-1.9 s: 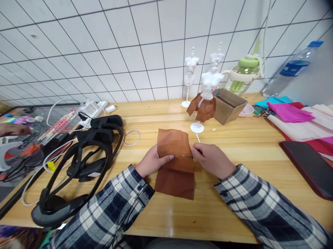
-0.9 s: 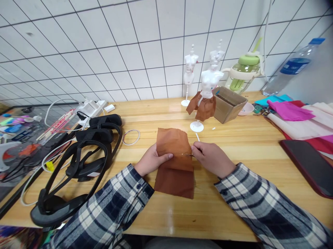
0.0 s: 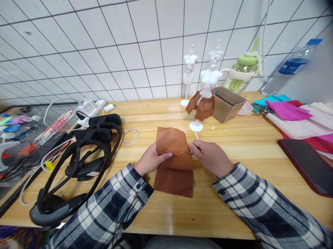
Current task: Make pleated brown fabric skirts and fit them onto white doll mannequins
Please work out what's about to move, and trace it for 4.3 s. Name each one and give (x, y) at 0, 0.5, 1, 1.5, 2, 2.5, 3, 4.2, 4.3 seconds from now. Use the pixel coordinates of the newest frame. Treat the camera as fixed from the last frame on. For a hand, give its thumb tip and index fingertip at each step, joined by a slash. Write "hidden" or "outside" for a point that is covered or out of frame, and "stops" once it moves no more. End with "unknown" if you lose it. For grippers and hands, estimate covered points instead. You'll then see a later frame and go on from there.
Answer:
right hand: (191, 145)/(196, 154) (191, 145)/(196, 154) (191, 145)/(196, 155) (192, 146)/(197, 155) (192, 146)/(197, 155) (191, 148)/(195, 156) (190, 148)/(186, 146) stops

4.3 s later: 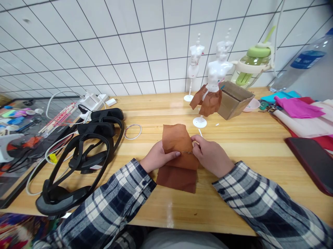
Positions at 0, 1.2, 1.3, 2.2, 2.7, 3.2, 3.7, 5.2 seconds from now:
small black thread snips: (191, 152) (193, 151) (193, 151) (196, 145) (193, 142) (189, 148) stops
large brown fabric piece: (178, 147) (179, 148) (179, 148) (176, 144) (175, 142) (176, 142) stops
left hand: (182, 154)/(181, 141) (181, 153)/(179, 141) (181, 153)/(180, 141) (174, 144)/(175, 136) (175, 145)/(175, 133) (178, 149)/(177, 135) (178, 150)/(176, 136) (180, 150)/(178, 136)
right hand: (195, 145)/(191, 143) (197, 145)/(193, 145) (197, 145)/(194, 145) (195, 149)/(189, 142) (198, 138)/(202, 149) (192, 143)/(199, 152) (191, 145)/(196, 155) (192, 145)/(196, 155)

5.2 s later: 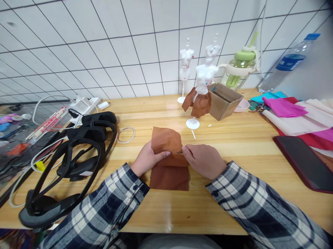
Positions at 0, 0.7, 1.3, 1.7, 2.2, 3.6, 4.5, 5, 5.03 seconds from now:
right hand: (184, 148)/(189, 157) (183, 148)/(188, 157) (185, 149)/(190, 158) (186, 147)/(191, 157) (182, 148)/(185, 152) (181, 151)/(187, 160) (181, 152)/(186, 161) (179, 154)/(184, 162) (178, 155)/(184, 162)

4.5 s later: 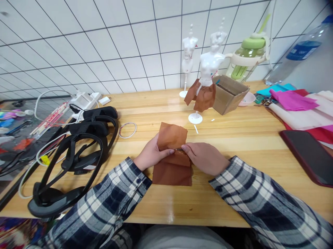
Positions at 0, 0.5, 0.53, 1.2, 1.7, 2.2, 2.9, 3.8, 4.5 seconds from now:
large brown fabric piece: (173, 145) (173, 145) (173, 145) (173, 146) (172, 148) (173, 146) (173, 149) (174, 150) (174, 153)
left hand: (176, 152)/(174, 133) (176, 151)/(172, 130) (176, 151)/(172, 130) (176, 152)/(173, 131) (177, 155)/(175, 134) (169, 141)/(168, 141) (171, 143)/(174, 142) (174, 148)/(175, 138) (176, 151)/(176, 139)
right hand: (183, 146)/(188, 156) (181, 149)/(187, 156) (181, 149)/(186, 156) (179, 151)/(186, 157) (177, 153)/(182, 157) (180, 148)/(186, 154) (180, 148)/(185, 154) (181, 147)/(187, 154) (179, 149)/(186, 155)

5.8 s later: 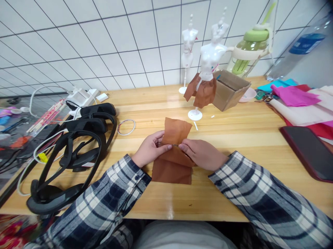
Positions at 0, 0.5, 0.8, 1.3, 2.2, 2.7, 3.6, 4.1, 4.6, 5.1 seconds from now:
left hand: (175, 147)/(176, 133) (176, 149)/(177, 136) (176, 148)/(177, 135) (176, 148)/(176, 133) (177, 149)/(178, 135) (178, 150)/(178, 135) (172, 141)/(172, 130) (172, 140)/(171, 129) (171, 140)/(170, 128) (174, 142)/(172, 129)

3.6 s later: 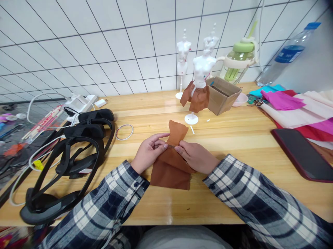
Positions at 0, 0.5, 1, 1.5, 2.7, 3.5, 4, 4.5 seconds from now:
small black thread snips: (174, 147) (174, 146) (175, 146) (174, 147) (173, 147) (174, 144) (194, 133) (194, 130)
large brown fabric piece: (173, 157) (173, 157) (173, 157) (175, 159) (176, 160) (177, 160) (177, 156) (141, 134)
dark brown fabric rectangle: (171, 176) (171, 176) (171, 176) (171, 176) (171, 176) (171, 176) (167, 169) (135, 140)
small brown fabric cutout: hidden hidden hidden hidden hidden (179, 131) (185, 136) (189, 139)
left hand: (169, 146)/(169, 134) (169, 145)/(168, 134) (168, 144)/(167, 133) (171, 147)/(169, 133) (172, 148)/(169, 134) (172, 147)/(169, 135) (165, 159)/(173, 160) (164, 145)/(154, 120)
right hand: (175, 147)/(182, 154) (176, 147)/(181, 154) (176, 146)/(181, 155) (175, 147)/(181, 155) (174, 148)/(181, 154) (177, 144)/(182, 152) (189, 136)/(191, 128) (185, 139)/(184, 140)

